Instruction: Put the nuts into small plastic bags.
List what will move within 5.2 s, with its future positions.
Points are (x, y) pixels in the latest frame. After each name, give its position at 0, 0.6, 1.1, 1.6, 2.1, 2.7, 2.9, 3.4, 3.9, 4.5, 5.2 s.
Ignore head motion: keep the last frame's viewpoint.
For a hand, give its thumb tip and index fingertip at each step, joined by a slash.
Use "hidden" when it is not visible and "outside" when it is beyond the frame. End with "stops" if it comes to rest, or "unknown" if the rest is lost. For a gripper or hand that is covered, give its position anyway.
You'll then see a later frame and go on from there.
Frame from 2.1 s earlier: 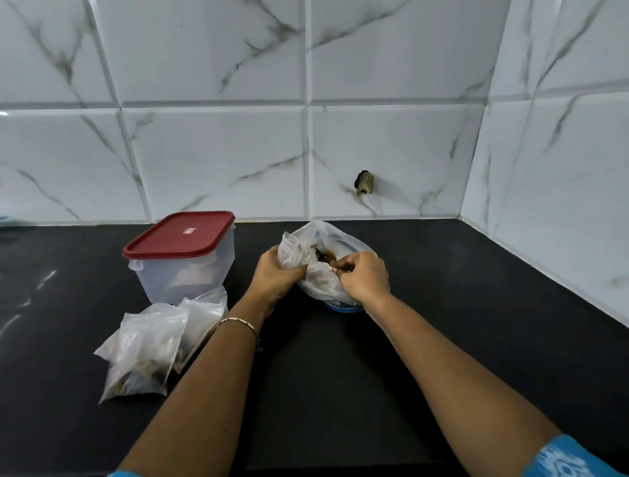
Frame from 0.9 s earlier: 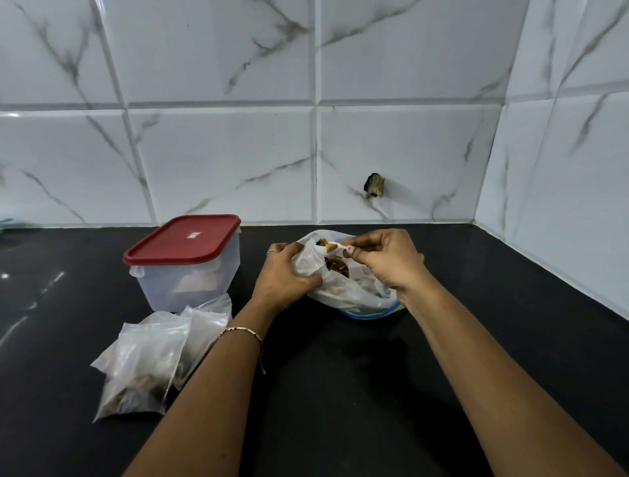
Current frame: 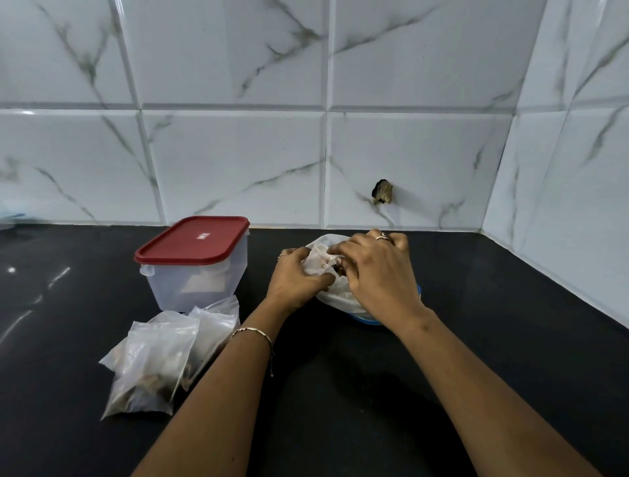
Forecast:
white plastic spoon: (330, 258) (326, 254) (351, 237) (343, 263) (336, 264) (329, 264) (331, 265) (347, 272) (349, 276) (357, 278) (352, 271)
small clear plastic bag: (317, 263) (313, 257) (310, 257) (314, 269) (311, 272) (306, 274) (306, 274) (305, 269) (306, 266) (314, 264) (308, 270)
left hand: (331, 275)/(318, 253) (336, 270)/(320, 250) (335, 272)/(319, 255) (330, 294)/(320, 272) (327, 295)/(315, 268) (316, 300)/(304, 265) (314, 299)/(303, 266) (320, 293)/(302, 261) (323, 287)/(303, 254) (328, 282)/(316, 249) (323, 286)/(303, 252)
right hand: (340, 258)/(330, 250) (350, 255)/(335, 241) (366, 240)/(358, 229) (369, 264)/(358, 269) (359, 273)/(344, 262) (343, 274)/(334, 267) (355, 276)/(335, 267) (359, 270)/(338, 267) (369, 278)/(351, 276) (362, 278)/(346, 273) (362, 276)/(346, 271)

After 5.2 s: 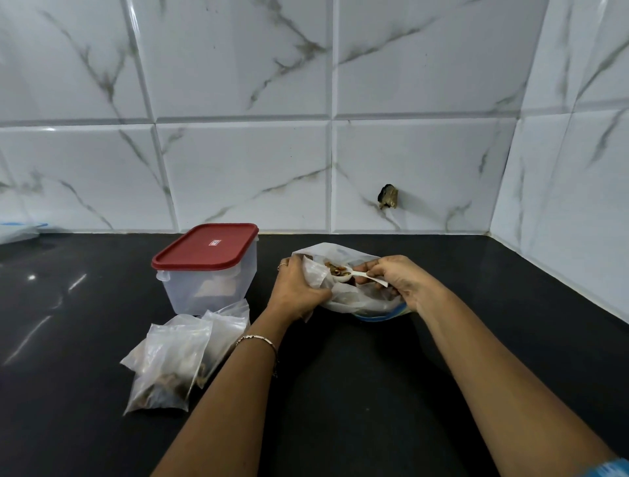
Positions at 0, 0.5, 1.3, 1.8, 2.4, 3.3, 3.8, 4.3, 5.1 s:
white plastic spoon: (358, 274) (360, 255) (339, 246) (325, 252) (365, 248) (406, 343) (398, 341) stops
small clear plastic bag: (316, 274) (320, 268) (319, 261) (314, 256) (308, 256) (337, 298) (337, 279) (333, 276) (342, 279)
left hand: (329, 289)/(310, 257) (335, 282)/(318, 248) (337, 270)/(322, 250) (333, 257)/(321, 238) (330, 253)/(308, 229) (320, 265)/(338, 266) (320, 254)/(320, 248) (316, 249)/(315, 254) (334, 254)/(332, 256)
right hand: (368, 280)/(352, 274) (372, 252)/(358, 255) (341, 252)/(327, 236) (338, 250)/(323, 241) (390, 246)/(383, 239) (426, 347)/(428, 335) (354, 250)/(356, 257) (356, 250)/(357, 251) (339, 246)/(340, 248)

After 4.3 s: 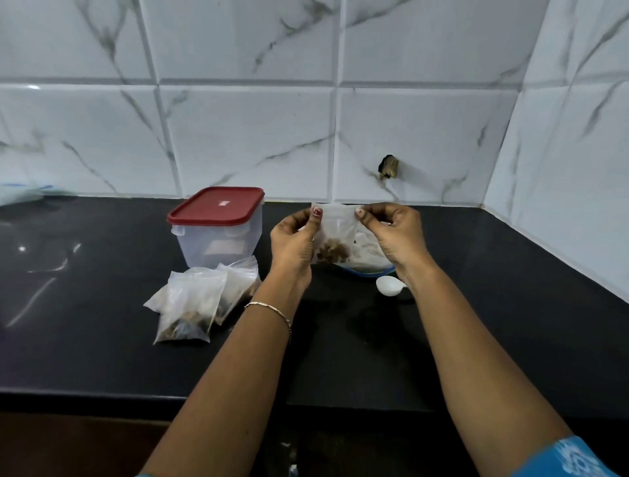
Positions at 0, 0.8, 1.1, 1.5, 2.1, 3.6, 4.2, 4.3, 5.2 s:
small clear plastic bag: (336, 234) (344, 237) (342, 238) (343, 237) (339, 234) (341, 233) (273, 264) (246, 274) (216, 297)
left hand: (321, 209)/(320, 214) (338, 213)/(336, 217) (339, 211)/(335, 216) (336, 210)/(334, 212) (329, 208)/(327, 211) (319, 204)/(324, 211) (251, 224)/(256, 233) (220, 237)/(227, 247) (194, 269)/(183, 272)
right hand: (358, 210)/(359, 211) (344, 205)/(344, 207) (338, 208)/(339, 211) (340, 205)/(348, 211) (355, 202)/(358, 209) (363, 202)/(356, 205) (282, 250)/(280, 261) (254, 261)/(256, 270) (206, 323)/(223, 295)

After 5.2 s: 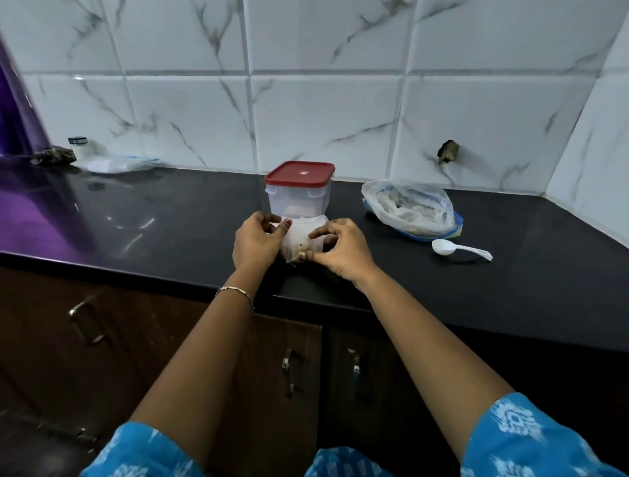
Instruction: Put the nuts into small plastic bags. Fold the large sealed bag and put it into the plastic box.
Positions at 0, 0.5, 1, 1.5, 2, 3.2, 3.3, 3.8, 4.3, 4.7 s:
white plastic spoon: (458, 249) (458, 249) (465, 246) (513, 235) (520, 231) (526, 203) stops
small clear plastic bag: (303, 239) (316, 239) stops
large blue-zip bag of nuts: (411, 209) (411, 209) (411, 209) (411, 209) (411, 209) (416, 200) (416, 200) (418, 183) (425, 177) (432, 172)
left hand: (288, 216)/(278, 220) (300, 213)/(275, 200) (415, 253)/(407, 232) (425, 249)/(419, 241) (425, 249)/(418, 244) (380, 188)/(376, 191) (380, 188)/(372, 191) (373, 162)/(365, 169) (363, 148)/(372, 145) (369, 134)/(377, 127)
right hand: (297, 255)/(308, 238) (325, 242)/(332, 214) (456, 251)/(468, 224) (525, 243)/(516, 238) (527, 242)/(521, 245) (451, 219)/(463, 211) (450, 222)/(459, 214) (472, 181)/(469, 174) (495, 135)/(479, 135) (508, 123)/(501, 123)

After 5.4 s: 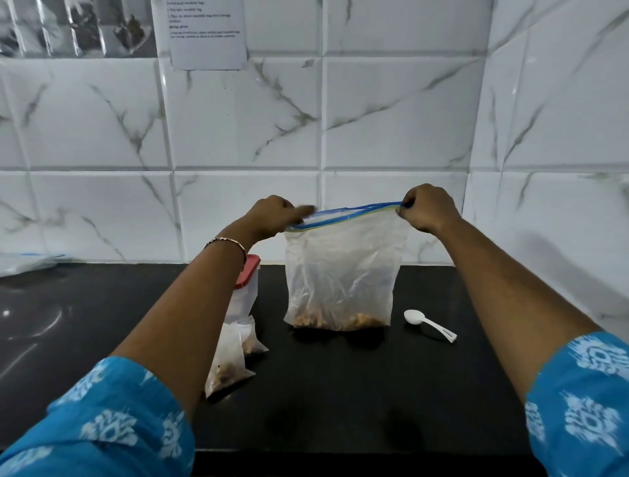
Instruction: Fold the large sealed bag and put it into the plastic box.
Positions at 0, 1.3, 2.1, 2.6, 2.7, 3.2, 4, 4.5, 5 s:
left hand: (310, 212)/(300, 227) (291, 222)/(279, 213) (289, 204)/(286, 208) stops
right hand: (398, 209)/(403, 208) (298, 201)/(299, 203) (304, 193)/(313, 206) (314, 200)/(312, 195) (313, 205)/(309, 198) (318, 192)/(316, 197) (310, 205)/(307, 204) (308, 203)/(304, 206) (298, 203)/(300, 202)

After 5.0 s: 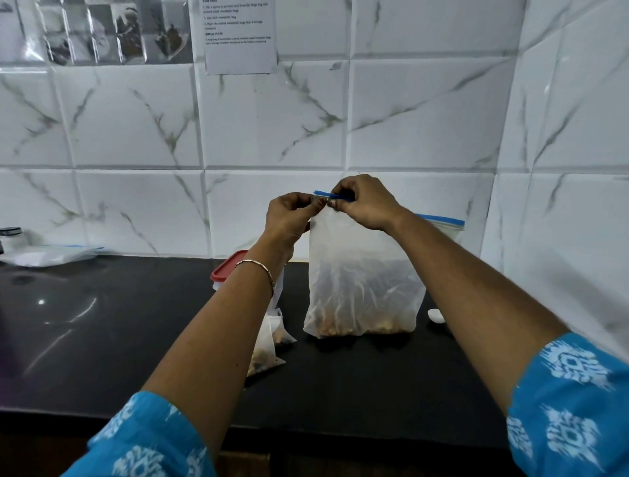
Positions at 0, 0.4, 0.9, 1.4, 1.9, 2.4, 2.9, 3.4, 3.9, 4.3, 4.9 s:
left hand: (323, 202)/(321, 203) (321, 198)/(322, 200) (324, 197)/(326, 200) (328, 201)/(328, 204) (333, 200)/(330, 207) (329, 200)/(328, 206) (325, 200)/(324, 202) (334, 196)/(335, 194) (322, 194)/(326, 192) (346, 195)/(348, 195) (368, 194)/(362, 193)
right hand: (329, 202)/(330, 201) (328, 200)/(331, 201) (329, 197)/(332, 198) (337, 204)/(340, 199) (350, 203)/(351, 198) (351, 198)/(353, 196) (346, 204)/(349, 203) (349, 204)/(350, 200) (367, 200)/(369, 198) (361, 201)/(366, 198) (379, 197)/(382, 196)

